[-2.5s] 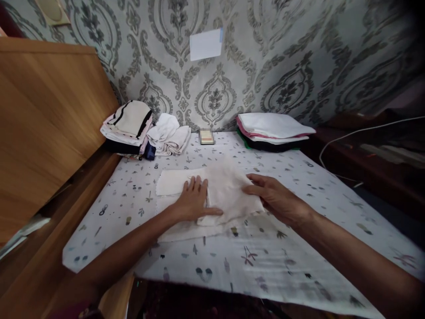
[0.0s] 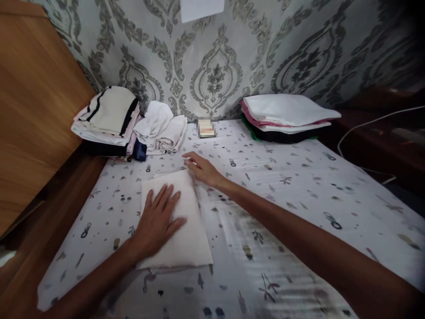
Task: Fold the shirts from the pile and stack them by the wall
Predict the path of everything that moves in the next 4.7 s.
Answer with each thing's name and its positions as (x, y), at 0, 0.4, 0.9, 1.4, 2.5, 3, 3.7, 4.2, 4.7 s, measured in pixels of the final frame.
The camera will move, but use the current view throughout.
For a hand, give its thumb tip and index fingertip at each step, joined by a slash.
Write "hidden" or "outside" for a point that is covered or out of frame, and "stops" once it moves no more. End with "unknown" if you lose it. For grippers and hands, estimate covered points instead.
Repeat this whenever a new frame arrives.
cream shirt: (175, 216) (174, 214) (174, 216) (170, 215) (168, 223) (180, 224) (259, 184) (313, 88) (289, 100)
left hand: (182, 217)/(181, 194) (182, 217)/(181, 194) (184, 219)/(182, 193) (184, 220)/(182, 195) (170, 188)/(170, 174) (170, 188)/(169, 182) (228, 173)/(223, 157) (283, 94)/(275, 86) (264, 106)/(256, 99)
right hand: (186, 162)/(182, 160) (179, 160)/(176, 164) (177, 161)/(179, 167) (210, 283)/(199, 268) (207, 258)/(212, 254) (216, 236)/(231, 241) (306, 185)/(293, 175) unknown

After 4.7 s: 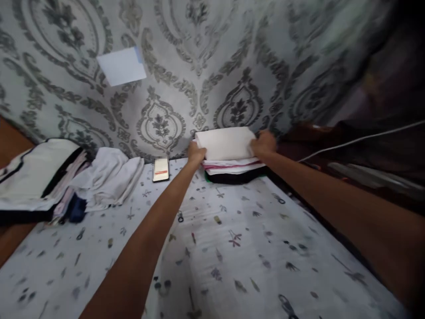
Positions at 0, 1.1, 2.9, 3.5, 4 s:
white T-shirt with dark stripes: (103, 172) (101, 172) (87, 317) outside outside
left hand: (207, 149)/(200, 142) (74, 163)/(71, 167) outside/(4, 267) outside outside
right hand: (251, 138)/(254, 133) (140, 200)/(139, 197) outside unknown

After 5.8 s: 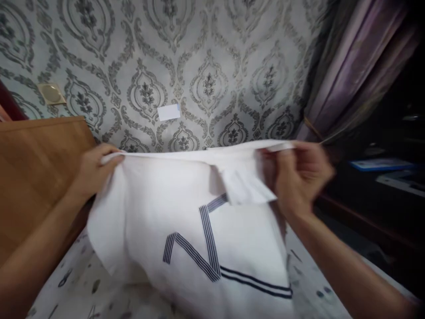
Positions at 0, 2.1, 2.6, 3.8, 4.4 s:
white T-shirt with dark stripes: (196, 226) (200, 245) (204, 247) (215, 240) (219, 242)
left hand: (123, 157)/(122, 157) (131, 273)/(118, 280) outside (236, 186)/(237, 183) (263, 243)/(266, 242)
right hand: (272, 155)/(262, 150) outside outside (288, 225)/(290, 227) (313, 301)/(299, 273)

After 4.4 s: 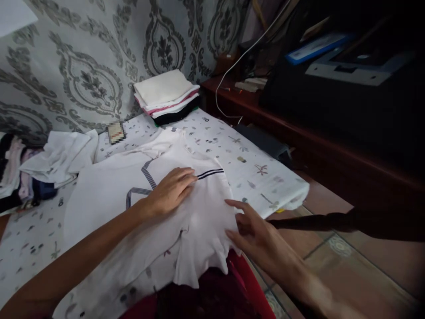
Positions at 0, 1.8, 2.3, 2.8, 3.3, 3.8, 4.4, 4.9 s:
white T-shirt with dark stripes: (147, 207) (163, 190) (166, 191) (167, 189) (164, 188) (164, 186) (158, 186) (144, 197)
right hand: (227, 222)/(222, 199) (161, 145)/(158, 145) (163, 142)/(162, 136) (164, 143)/(162, 137) (130, 156)/(127, 152) (126, 159)/(125, 158) (109, 194)/(105, 187) outside/(76, 310)

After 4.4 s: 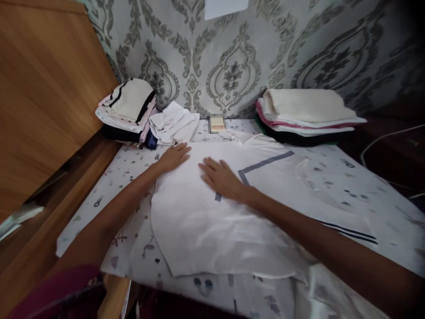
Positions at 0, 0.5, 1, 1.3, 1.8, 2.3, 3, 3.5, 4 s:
white T-shirt with dark stripes: (251, 200) (251, 206) (253, 206) (254, 206) (254, 208) (256, 213) (258, 214) (252, 208) (250, 208)
left hand: (188, 155)/(190, 148) (178, 155)/(181, 145) (171, 155)/(171, 154) (173, 155)/(170, 155) (169, 183)/(167, 180) (166, 192)/(165, 181) (200, 255)/(218, 234) (170, 188)/(177, 177) (191, 142)/(194, 143)
right hand: (202, 175)/(197, 167) (164, 291)/(157, 257) (183, 222)/(188, 226) (190, 217)/(188, 217) (185, 225)/(187, 226) (178, 305)/(159, 283) (238, 315)/(214, 292) (264, 158)/(251, 152) (255, 131)/(249, 130)

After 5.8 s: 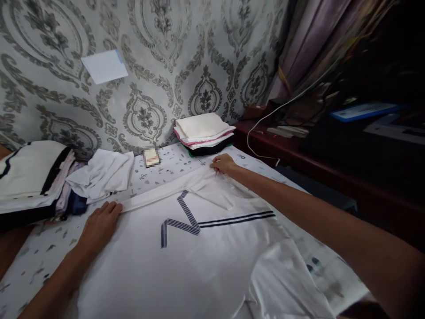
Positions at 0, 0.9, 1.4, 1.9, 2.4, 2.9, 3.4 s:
white T-shirt with dark stripes: (197, 236) (199, 236) (197, 239) (195, 241) (196, 245) (194, 242) (198, 242)
left hand: (112, 214)/(121, 211) (97, 221)/(106, 223) (136, 211)/(141, 208) (198, 191)/(195, 176) (166, 204)/(173, 210) (181, 209)/(183, 199) (178, 196)/(175, 187)
right hand: (210, 165)/(211, 166) (208, 168)/(207, 170) (200, 199)/(200, 190) (215, 197)/(208, 183) (228, 210)/(219, 212) (216, 175)/(217, 176) (200, 178)/(198, 168)

